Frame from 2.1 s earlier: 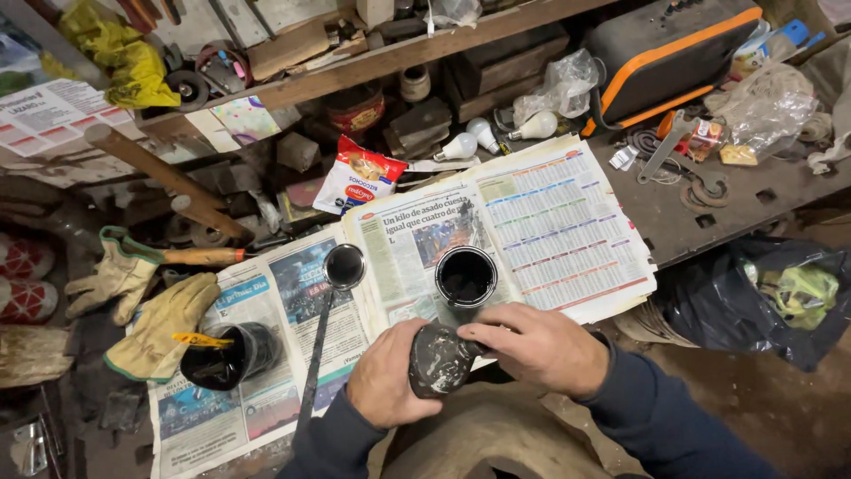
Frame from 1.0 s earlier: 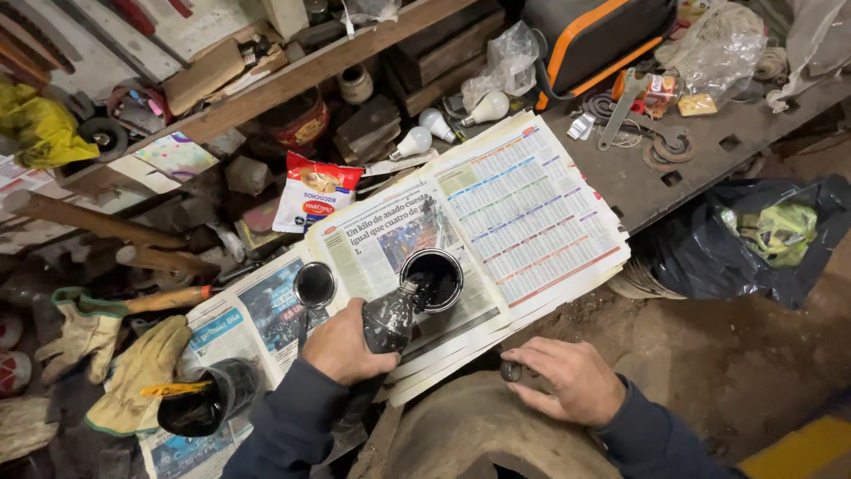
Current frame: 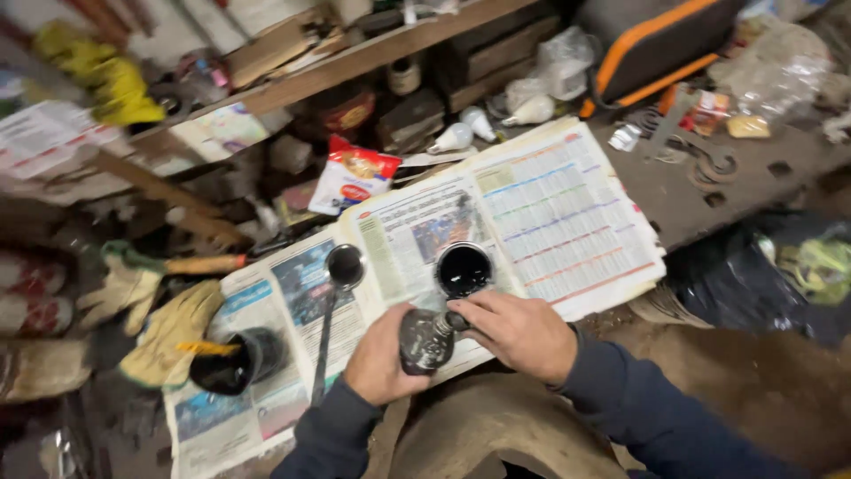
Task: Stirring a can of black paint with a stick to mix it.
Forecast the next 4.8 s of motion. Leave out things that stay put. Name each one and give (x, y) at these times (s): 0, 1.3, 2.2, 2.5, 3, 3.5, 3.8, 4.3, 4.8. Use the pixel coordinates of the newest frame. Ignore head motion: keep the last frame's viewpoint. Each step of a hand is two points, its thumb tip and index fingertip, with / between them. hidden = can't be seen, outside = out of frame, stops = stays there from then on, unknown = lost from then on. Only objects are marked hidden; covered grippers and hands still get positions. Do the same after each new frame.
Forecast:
open can of black paint: (463, 271) (483, 263) (621, 414) (663, 461) outside outside outside outside outside
paint-stained dark bottle: (425, 342) (364, 301) (364, 301) (364, 301) hidden hidden hidden hidden hidden
small dark bottle cap: (456, 321) (346, 292) (346, 292) hidden hidden hidden hidden hidden hidden
left hand: (425, 374)/(408, 307) (365, 342)/(303, 319) (606, 401)/(599, 390) (663, 459)/(670, 447) outside outside outside outside outside
right hand: (469, 335)/(454, 305) (464, 298)/(499, 243) (588, 416)/(670, 393) (618, 461)/(714, 447) outside outside outside outside outside

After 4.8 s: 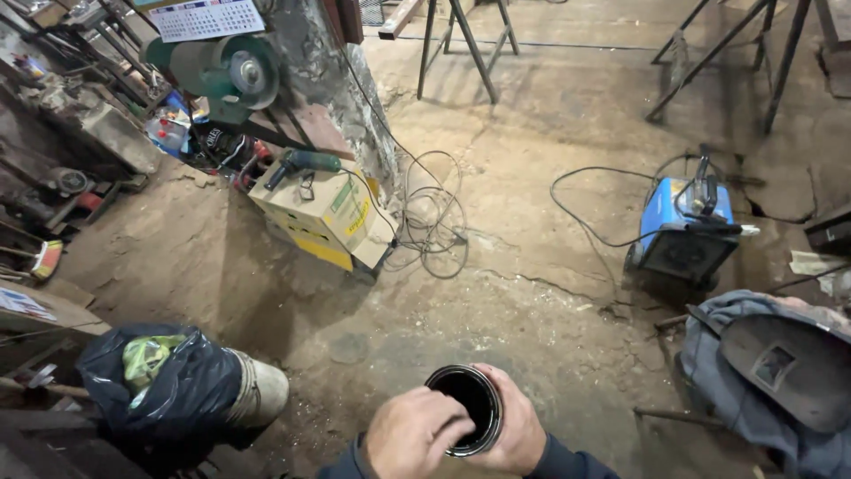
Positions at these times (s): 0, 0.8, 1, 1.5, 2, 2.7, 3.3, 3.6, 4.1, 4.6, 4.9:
open can of black paint: (463, 410) (455, 425) (453, 431) (450, 425) (445, 435) stops
thin black stirring stick: (449, 424) (442, 446) (440, 453) (437, 455) (435, 457) hidden hidden (433, 458) hidden hidden hidden
left hand: (463, 419)/(457, 413) (452, 433)/(449, 421) (453, 446)/(451, 433) (441, 434)/(437, 424) (452, 455)/(449, 439) (447, 439)/(444, 424) (449, 448)/(447, 436) (450, 455)/(446, 441) (438, 438)/(430, 428) (446, 448)/(445, 432) (449, 451)/(446, 438)
right hand: (460, 442)/(479, 365) (452, 470)/(467, 378) (452, 473)/(466, 379) (445, 471)/(461, 378) (443, 474)/(456, 382) stops

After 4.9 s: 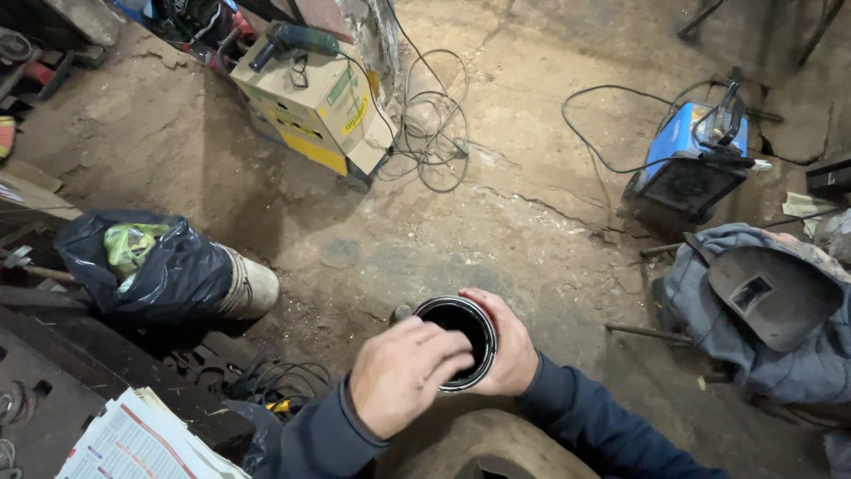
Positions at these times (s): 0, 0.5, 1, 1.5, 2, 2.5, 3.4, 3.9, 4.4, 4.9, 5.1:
left hand: (462, 360)/(461, 347) (448, 345)/(443, 335) (460, 356)/(460, 343) (456, 350)/(444, 347) (463, 357)/(456, 347) (461, 362)/(453, 354) (452, 346)/(446, 336) (458, 341)/(454, 329) (449, 333)/(442, 326) (467, 356)/(462, 345) (461, 349)/(446, 340)

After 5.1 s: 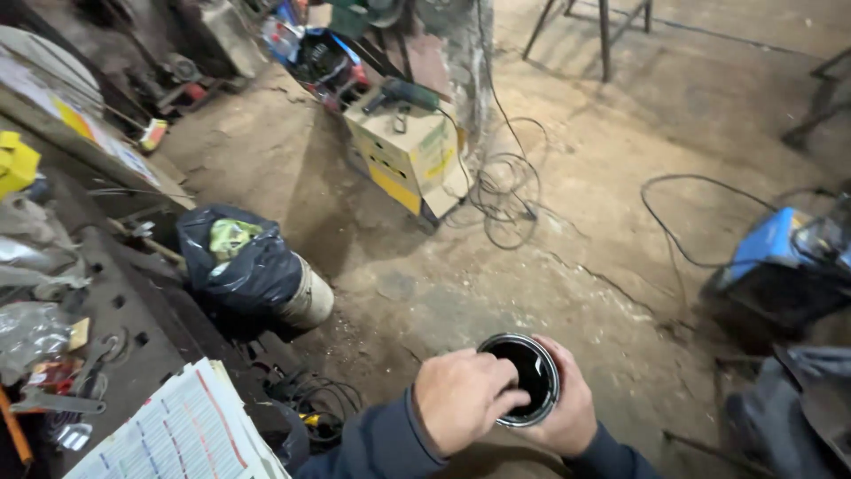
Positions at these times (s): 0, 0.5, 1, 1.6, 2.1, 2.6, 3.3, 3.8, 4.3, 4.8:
left hand: (520, 395)/(506, 384) (522, 390)/(513, 387) (526, 386)/(521, 377) (526, 385)/(521, 376) (527, 392)/(517, 388) (528, 397)/(523, 389) (534, 411)/(526, 404) (527, 388)/(518, 381) (530, 399)/(521, 395) (529, 401)/(526, 391)

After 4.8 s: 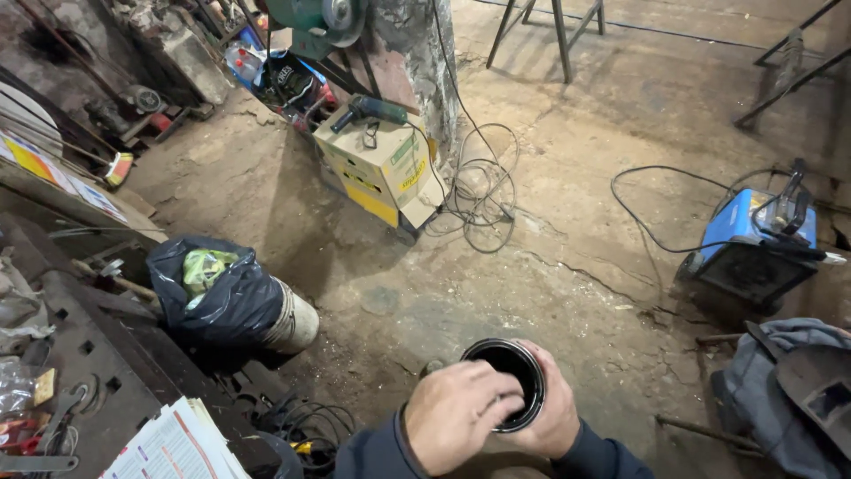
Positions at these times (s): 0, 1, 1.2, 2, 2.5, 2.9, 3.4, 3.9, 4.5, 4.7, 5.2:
thin black stirring stick: hidden hidden hidden (495, 373) hidden hidden hidden hidden hidden hidden (490, 399)

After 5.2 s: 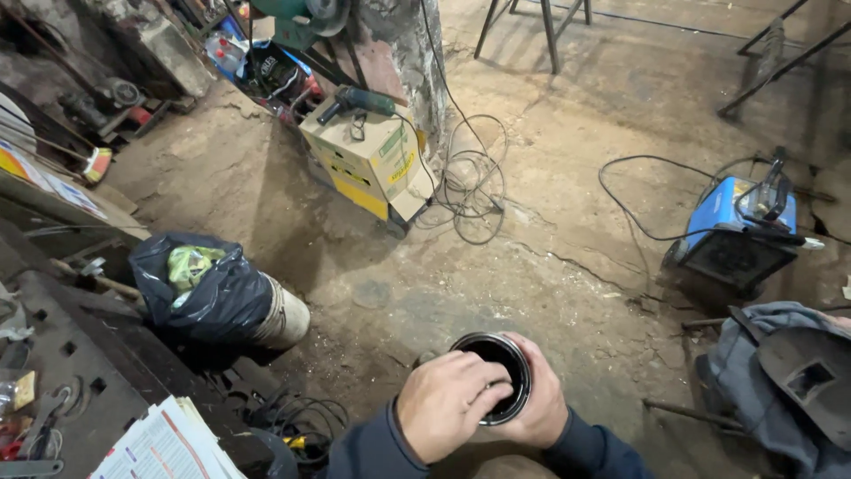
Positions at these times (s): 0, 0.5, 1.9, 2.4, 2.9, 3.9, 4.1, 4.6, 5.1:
open can of black paint: (488, 379) (488, 383) (468, 393) (462, 392) (465, 393) (471, 390) stops
thin black stirring stick: (483, 391) hidden (435, 404) (430, 404) (431, 405) (441, 400) (443, 398) hidden hidden
left hand: (499, 389)/(498, 380) (505, 407)/(507, 389) unknown
right hand: (476, 410)/(505, 337) (482, 419)/(509, 338) (464, 430)/(495, 344) (460, 426)/(487, 338) (460, 428)/(490, 341) stops

